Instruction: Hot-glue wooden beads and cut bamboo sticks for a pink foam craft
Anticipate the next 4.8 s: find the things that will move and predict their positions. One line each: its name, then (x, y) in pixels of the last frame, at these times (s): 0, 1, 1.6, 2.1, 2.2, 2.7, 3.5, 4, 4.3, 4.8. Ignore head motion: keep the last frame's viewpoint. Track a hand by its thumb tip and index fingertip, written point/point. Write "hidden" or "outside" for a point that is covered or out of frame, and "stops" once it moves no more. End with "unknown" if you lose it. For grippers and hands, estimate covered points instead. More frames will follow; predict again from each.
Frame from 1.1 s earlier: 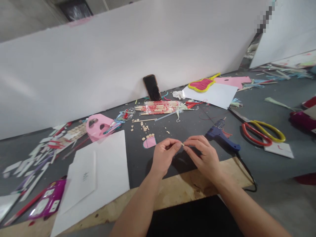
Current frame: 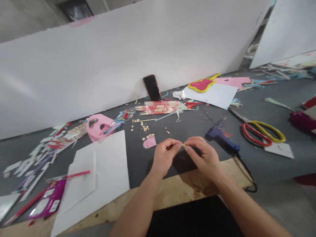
blue hot glue gun: (220, 136) (220, 136) (220, 136) (220, 136) (220, 136) (220, 136) (218, 134) (216, 157) (206, 160) (205, 159)
small wooden bead and stick assembly: (183, 144) (181, 150) stops
left hand: (182, 144)/(182, 145) (161, 134)/(160, 129) (154, 158)/(156, 154) (164, 159)/(167, 162) (155, 145)/(160, 143) (165, 127)/(168, 129) (173, 147)/(173, 146) (169, 148)/(169, 148) stops
right hand: (186, 146)/(184, 146) (182, 151)/(181, 152) (192, 149)/(183, 146) (172, 168)/(167, 165) (180, 171)/(177, 174) (225, 172)/(218, 162) (221, 140)/(222, 130) (216, 165)/(205, 163) (209, 165)/(196, 166) (206, 164)/(195, 152)

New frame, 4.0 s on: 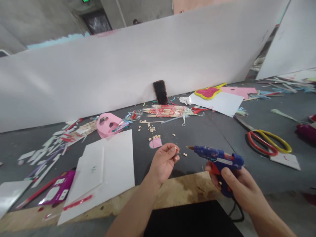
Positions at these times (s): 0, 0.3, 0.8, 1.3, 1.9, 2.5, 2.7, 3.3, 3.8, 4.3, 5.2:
blue hot glue gun: (221, 160) (212, 162) (211, 161) (212, 161) (212, 160) (210, 161) (219, 143) stops
tiny cut bamboo piece: (176, 147) (177, 150) (178, 150) (178, 150) (178, 151) (176, 149) (171, 145) (172, 146) (174, 147) (178, 150) (181, 152)
left hand: (177, 148)/(176, 149) (177, 149)/(176, 150) (178, 150)/(177, 150) (178, 149)/(177, 150) (178, 149)/(177, 150) (176, 148)/(175, 150) (172, 144)/(170, 146) (172, 145)/(171, 147) (174, 145)/(173, 148) (178, 150)/(178, 151) (181, 152)/(182, 154)
right hand: (221, 167)/(209, 166) (214, 166)/(202, 167) (212, 165)/(201, 154) (213, 167)/(202, 154) (211, 166)/(202, 154) (211, 165)/(203, 153) (213, 148)/(216, 134) (187, 153)/(180, 151) (185, 152)/(182, 153) stops

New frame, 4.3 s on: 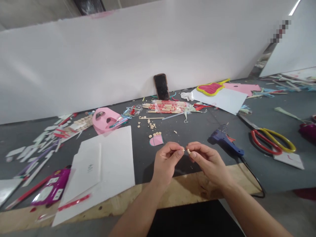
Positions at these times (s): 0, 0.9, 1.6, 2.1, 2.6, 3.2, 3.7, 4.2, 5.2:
small wooden bead and stick assembly: (188, 151) (188, 151) (188, 152) (188, 152) (188, 152) (188, 153) (186, 154) (182, 155) (176, 159)
left hand: (183, 149)/(183, 150) (186, 151)/(187, 153) (185, 151)/(185, 154) (186, 151)/(185, 154) (186, 152)/(186, 154) (187, 152)/(186, 154) (185, 153)/(187, 155) (181, 156)/(182, 158) (174, 160)/(177, 160)
right hand: (190, 152)/(187, 150) (190, 152)/(187, 151) (190, 153)/(187, 151) (190, 154)/(187, 150) (191, 153)/(188, 152) (191, 154)/(188, 152) (200, 145)/(196, 142) (215, 155)/(210, 151) (182, 161)/(179, 159)

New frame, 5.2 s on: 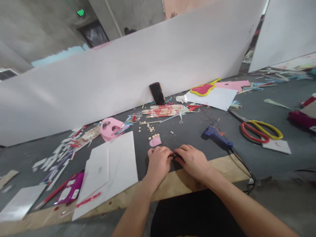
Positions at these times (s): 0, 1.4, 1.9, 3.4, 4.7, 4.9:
blue hot glue gun: (217, 136) (217, 136) (217, 136) (209, 167) stops
left hand: (171, 157)/(174, 157) (171, 130)/(174, 132) (172, 131)/(174, 135) (171, 158)/(170, 158) stops
right hand: (178, 156)/(176, 155) (218, 150)/(213, 149) (216, 157)/(209, 153) (213, 172)/(201, 152) (211, 171)/(203, 156) (212, 172)/(202, 155)

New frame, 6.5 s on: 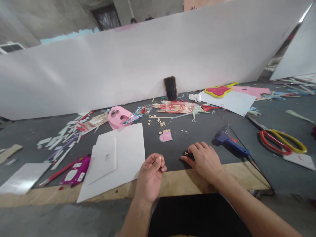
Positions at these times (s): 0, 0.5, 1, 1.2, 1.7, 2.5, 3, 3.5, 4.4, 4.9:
small wooden bead and stick assembly: (187, 153) (187, 153) (186, 155) (185, 163) (188, 168) (190, 170) (192, 170) (193, 173) (204, 159) (193, 154)
tiny cut bamboo piece: (160, 158) (164, 159) (171, 160) (179, 164) (186, 168) hidden hidden hidden hidden hidden
left hand: (161, 157)/(161, 159) (164, 158)/(165, 161) (171, 159)/(171, 161) (179, 162)/(178, 163) (184, 168)/(186, 170) (187, 169)/(186, 169) (191, 169)/(190, 172) (193, 170)/(193, 174) (180, 168)/(183, 173) (127, 173)/(127, 174)
right hand: (184, 155)/(190, 155) (187, 154)/(192, 153) (188, 155)/(187, 155) (187, 164)/(185, 162) (191, 170)/(187, 167) (193, 172)/(190, 170) (195, 172)/(191, 169) (197, 174)/(192, 172) (206, 160)/(205, 159) (195, 155)/(193, 154)

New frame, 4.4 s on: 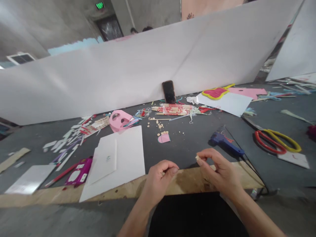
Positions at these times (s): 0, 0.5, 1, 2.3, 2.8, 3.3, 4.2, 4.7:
blue hot glue gun: (226, 143) (226, 143) (226, 143) (226, 143) (226, 143) (226, 143) (251, 142) (235, 172)
small wooden bead and stick assembly: (197, 158) (189, 154) (189, 156) (189, 156) (189, 156) (189, 156) (189, 156) hidden
left hand: (175, 167)/(178, 172) (125, 173)/(125, 174) (103, 193)/(105, 196) (155, 142)/(156, 139) (183, 135)/(184, 132) (184, 132)/(186, 135) (189, 151)/(188, 150) (193, 152)/(189, 151)
right hand: (199, 159)/(198, 158) (191, 155)/(189, 154) (194, 156)/(192, 149) unknown

